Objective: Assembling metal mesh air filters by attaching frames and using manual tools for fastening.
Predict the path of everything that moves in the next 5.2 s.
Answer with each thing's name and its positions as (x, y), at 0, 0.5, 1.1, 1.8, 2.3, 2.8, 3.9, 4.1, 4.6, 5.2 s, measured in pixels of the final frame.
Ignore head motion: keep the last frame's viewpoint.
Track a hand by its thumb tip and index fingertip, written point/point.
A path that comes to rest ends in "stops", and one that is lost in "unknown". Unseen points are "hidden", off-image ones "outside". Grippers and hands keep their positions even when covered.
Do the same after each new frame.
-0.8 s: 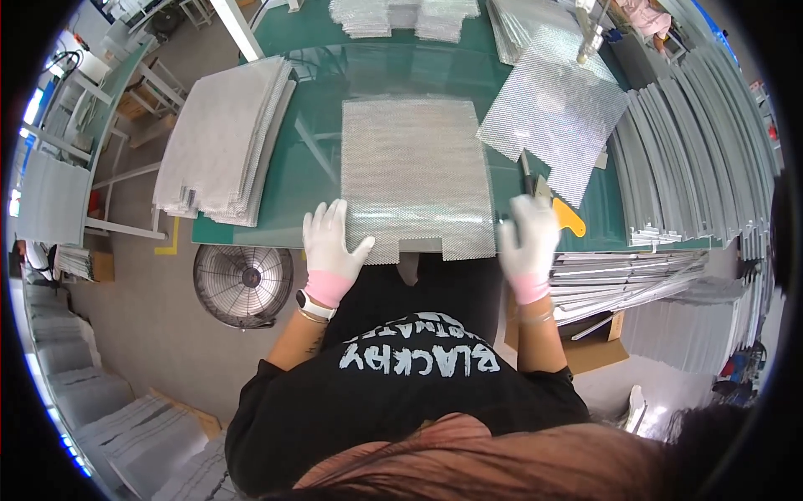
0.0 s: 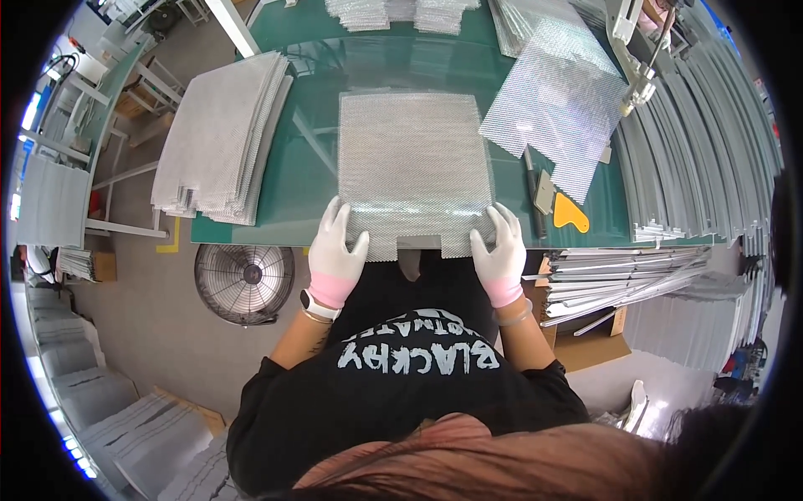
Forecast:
shiny notched metal mesh sheet: (555, 106) (555, 106) (576, 85) (414, 160) (415, 170) (413, 170) (412, 178) stops
small beige latch plate: (545, 193) (545, 193) (545, 193) (545, 193) (545, 193) (545, 193) (548, 217) (425, 282) (424, 271) (417, 271)
left hand: (364, 234)/(345, 204) (362, 236)/(344, 208) (366, 230)/(349, 204) (359, 221)/(322, 178) (368, 222)/(346, 187) (363, 221)/(346, 182) (386, 255)/(397, 258) (390, 258)/(401, 261) (391, 259)/(403, 261) (411, 265)/(417, 273)
right hand: (477, 231)/(493, 208) (555, 190)/(576, 172) (621, 162)/(630, 142) (486, 212)/(501, 176) (470, 215)/(489, 183) (475, 216)/(489, 190) (548, 227)/(548, 213) (435, 283)/(423, 274) (429, 269)/(419, 271) (454, 252)/(447, 261)

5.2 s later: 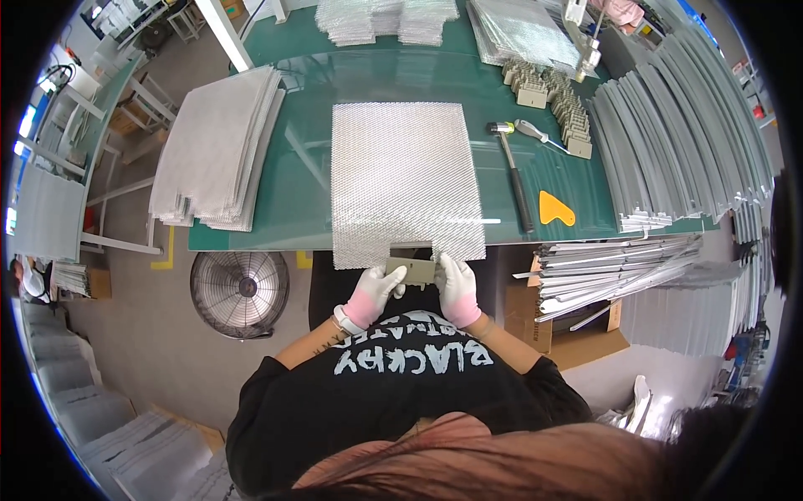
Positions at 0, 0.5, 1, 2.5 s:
shiny notched metal mesh sheet: (405, 182) (411, 181) (429, 202) (413, 147)
small beige latch plate: (410, 271) (418, 264) (469, 274) (395, 202)
left hand: (404, 267)/(410, 275) (402, 299)/(409, 282) (458, 261)/(468, 223) (440, 282)/(453, 274)
right hand: (445, 252)/(439, 262) (434, 259)/(418, 263) (477, 267)/(463, 262) (504, 285)/(504, 273)

